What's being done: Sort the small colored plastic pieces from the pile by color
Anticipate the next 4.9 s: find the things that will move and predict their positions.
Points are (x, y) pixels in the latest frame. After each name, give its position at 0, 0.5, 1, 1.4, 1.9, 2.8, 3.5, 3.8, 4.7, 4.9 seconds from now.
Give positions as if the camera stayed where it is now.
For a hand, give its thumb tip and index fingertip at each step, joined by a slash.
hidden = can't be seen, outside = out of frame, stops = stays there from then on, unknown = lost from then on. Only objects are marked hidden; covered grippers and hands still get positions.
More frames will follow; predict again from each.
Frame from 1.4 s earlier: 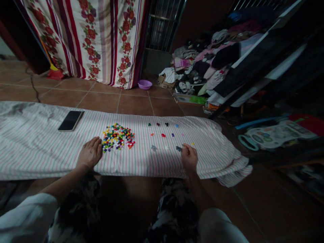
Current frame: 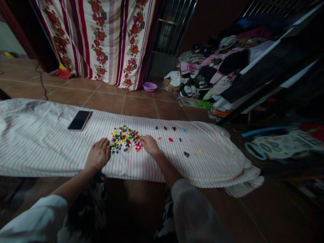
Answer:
light gray plastic piece: (140, 140) (143, 139) (164, 143) (163, 148) (161, 150) hidden hidden hidden hidden hidden
left hand: (109, 148)/(110, 142) (109, 148)/(110, 142) (109, 148)/(110, 142) (109, 148)/(110, 142) (109, 149)/(110, 143) (109, 151)/(110, 144) (122, 148)/(119, 138) (130, 148)/(130, 139) (119, 139)/(122, 131) (118, 136)/(121, 130)
right hand: (142, 141)/(139, 141) (144, 141)/(144, 141) (165, 147)/(163, 145) (166, 151)/(162, 149) (163, 150)/(160, 149) (169, 149)/(165, 145) stops

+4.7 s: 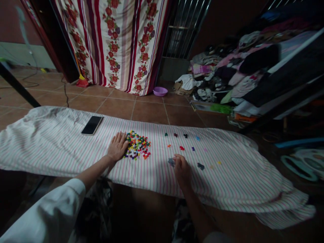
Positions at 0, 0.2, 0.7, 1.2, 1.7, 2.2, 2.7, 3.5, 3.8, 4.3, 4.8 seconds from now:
dark gray plastic piece: hidden hidden hidden hidden hidden hidden hidden hidden hidden (140, 138) (142, 145)
left hand: (126, 145)/(129, 137) (125, 143)/(129, 136) (138, 137)/(140, 135) (156, 151)/(156, 143) (152, 170)/(156, 158) (141, 167)/(147, 157) (115, 154)/(117, 147) (117, 152)/(114, 146) stops
right hand: (178, 158)/(174, 156) (178, 158)/(174, 157) (179, 158)/(174, 157) (179, 158)/(174, 157) (179, 159)/(174, 157) (176, 161)/(171, 158) (178, 161)/(173, 158) (147, 143)/(142, 141) (143, 141)/(140, 140) (140, 139)/(140, 139) (146, 140)/(144, 145)

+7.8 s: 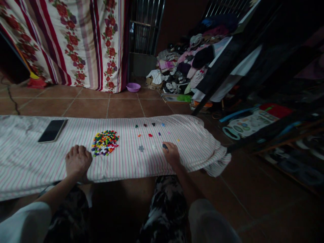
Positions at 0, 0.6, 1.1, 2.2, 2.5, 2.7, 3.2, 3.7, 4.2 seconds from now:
right hand: (165, 148)/(163, 143) (128, 148)/(122, 144) (114, 146)/(110, 142) (115, 138)/(111, 137) (115, 138)/(111, 139) (114, 137)/(111, 137) stops

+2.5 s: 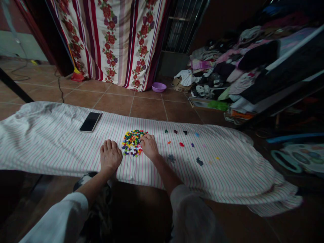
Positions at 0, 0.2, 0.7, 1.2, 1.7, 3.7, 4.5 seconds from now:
dark gray plastic piece: hidden hidden hidden (140, 137) (139, 138) hidden (201, 164)

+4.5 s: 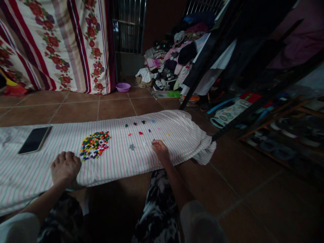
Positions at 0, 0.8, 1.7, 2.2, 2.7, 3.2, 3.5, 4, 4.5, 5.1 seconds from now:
right hand: (152, 146)/(153, 144) (157, 142)/(154, 139) (151, 144)/(150, 139) (154, 144)/(151, 139) (155, 142)/(153, 138) (124, 140)/(121, 139) (111, 139)/(106, 140) (105, 138)/(104, 140) (103, 138)/(103, 140) (103, 136)/(103, 138)

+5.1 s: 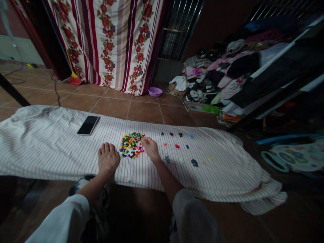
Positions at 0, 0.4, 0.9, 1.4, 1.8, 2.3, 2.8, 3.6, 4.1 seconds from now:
light gray plastic piece: (143, 140) (143, 143) (145, 150) (158, 153) (160, 153) (160, 153) (168, 153) (168, 156) (167, 157)
right hand: (142, 140)/(141, 141) (144, 141)/(144, 143) (144, 151)/(146, 150) (156, 155)/(156, 152) (160, 156)/(159, 152) (160, 154)/(159, 151) (169, 153)/(168, 153) (167, 157)/(165, 156) (166, 158)/(164, 154)

